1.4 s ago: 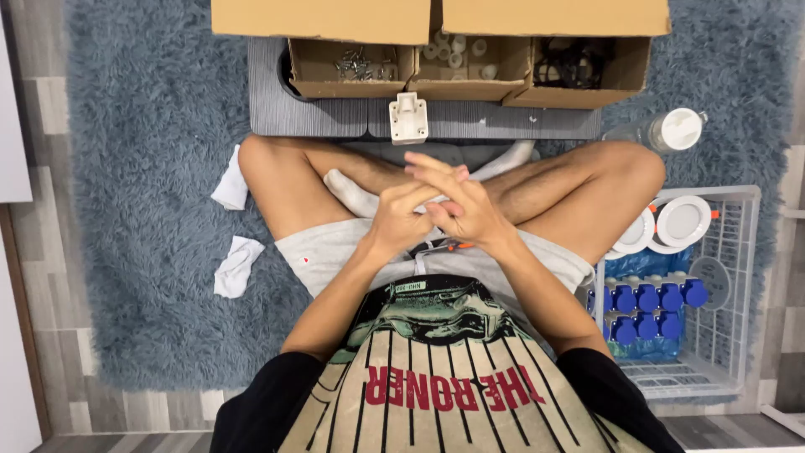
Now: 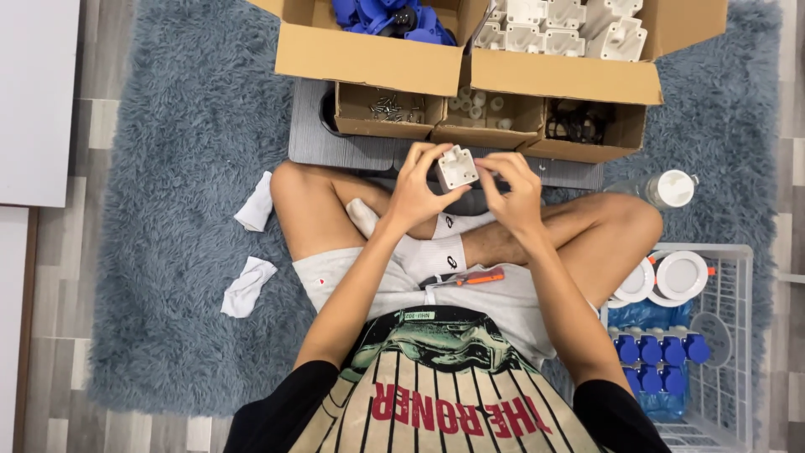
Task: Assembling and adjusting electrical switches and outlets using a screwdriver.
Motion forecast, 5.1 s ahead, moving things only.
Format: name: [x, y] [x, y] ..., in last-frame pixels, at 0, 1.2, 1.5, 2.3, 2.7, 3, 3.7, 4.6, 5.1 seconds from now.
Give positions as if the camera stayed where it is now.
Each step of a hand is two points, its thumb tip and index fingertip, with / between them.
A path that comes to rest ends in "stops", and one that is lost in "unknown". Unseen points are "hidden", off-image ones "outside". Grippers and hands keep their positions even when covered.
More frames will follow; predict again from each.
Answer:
right hand: [480, 166]/[476, 163] [458, 165]/[454, 157] [457, 166]/[452, 157] [453, 165]/[446, 165] [453, 163]/[446, 163] [454, 165]/[447, 166] [455, 169]/[449, 163] [453, 168]/[448, 162] [451, 166]/[443, 166]

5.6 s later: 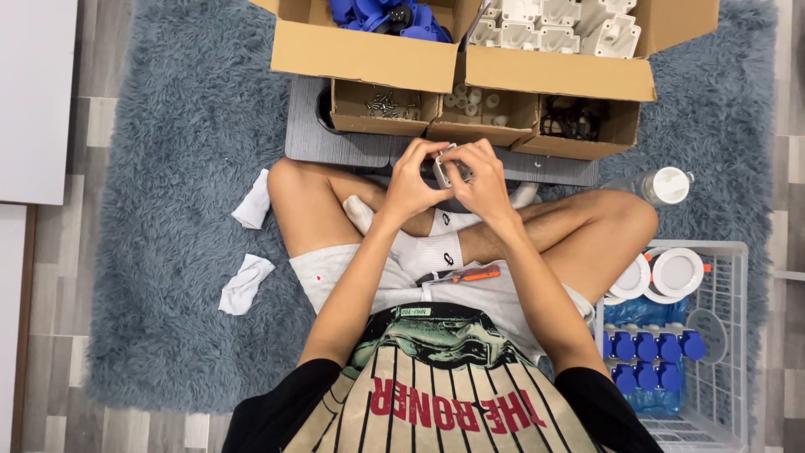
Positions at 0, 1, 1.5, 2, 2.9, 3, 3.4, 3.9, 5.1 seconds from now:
right hand: [448, 162]/[441, 161] [448, 164]/[441, 163] [451, 163]/[444, 161] [450, 161]/[442, 160] [480, 165]/[483, 155] [478, 166]/[479, 157] [468, 165]/[466, 159] [461, 165]/[456, 155] [458, 161]/[451, 159]

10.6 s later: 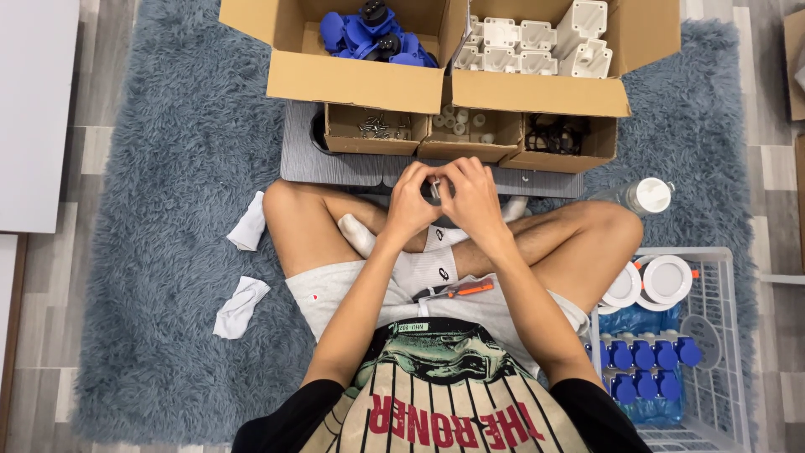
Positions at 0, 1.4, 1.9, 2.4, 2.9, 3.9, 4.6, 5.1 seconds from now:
white square plastic socket housing: [438, 187] [440, 190] [450, 191] [442, 214] [439, 219] [443, 222] stops
left hand: [452, 201]/[442, 175] [454, 202]/[443, 172] [457, 211]/[442, 179] [444, 225]/[439, 187] [427, 222]/[434, 202] [437, 242]/[427, 200] [431, 233]/[434, 206] [433, 237]/[428, 196]
right hand: [442, 179]/[436, 178] [446, 177]/[439, 178] [480, 167]/[474, 164] [474, 176]/[468, 174] [478, 191]/[472, 186] [450, 244]/[459, 194] [449, 250]/[454, 201] [449, 248]/[459, 194]

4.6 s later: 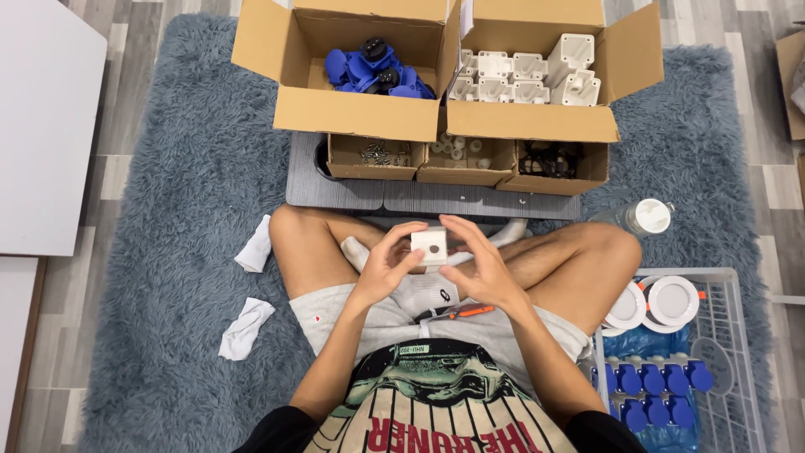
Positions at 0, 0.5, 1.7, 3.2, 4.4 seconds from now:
white square plastic socket housing: [429, 247] [433, 242] [435, 245] [431, 245] [541, 57]
left hand: [421, 252]/[424, 226] [424, 256]/[418, 216] [428, 259]/[423, 220] [428, 275]/[420, 230] [424, 265]/[432, 242]
right hand: [438, 268]/[442, 221] [438, 266]/[446, 214] [443, 266]/[448, 226] [445, 259]/[446, 220] [532, 52]/[559, 24]

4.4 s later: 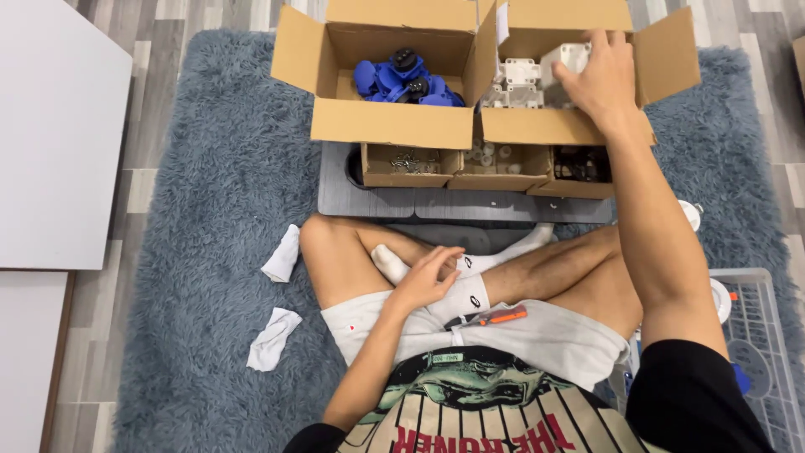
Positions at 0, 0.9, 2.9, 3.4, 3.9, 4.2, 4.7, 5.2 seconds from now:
white square plastic socket housing: [567, 68] [559, 61] [581, 55] stops
white socket with blue cap: hidden hidden hidden hidden hidden [577, 254] [453, 222] [453, 202]
left hand: [454, 274]/[462, 251] [454, 279]/[456, 258] [535, 238]/[518, 228] [536, 243]/[522, 234] [525, 256]/[515, 241] [516, 266]/[519, 235] [459, 241]/[456, 211] [458, 214]/[454, 188]

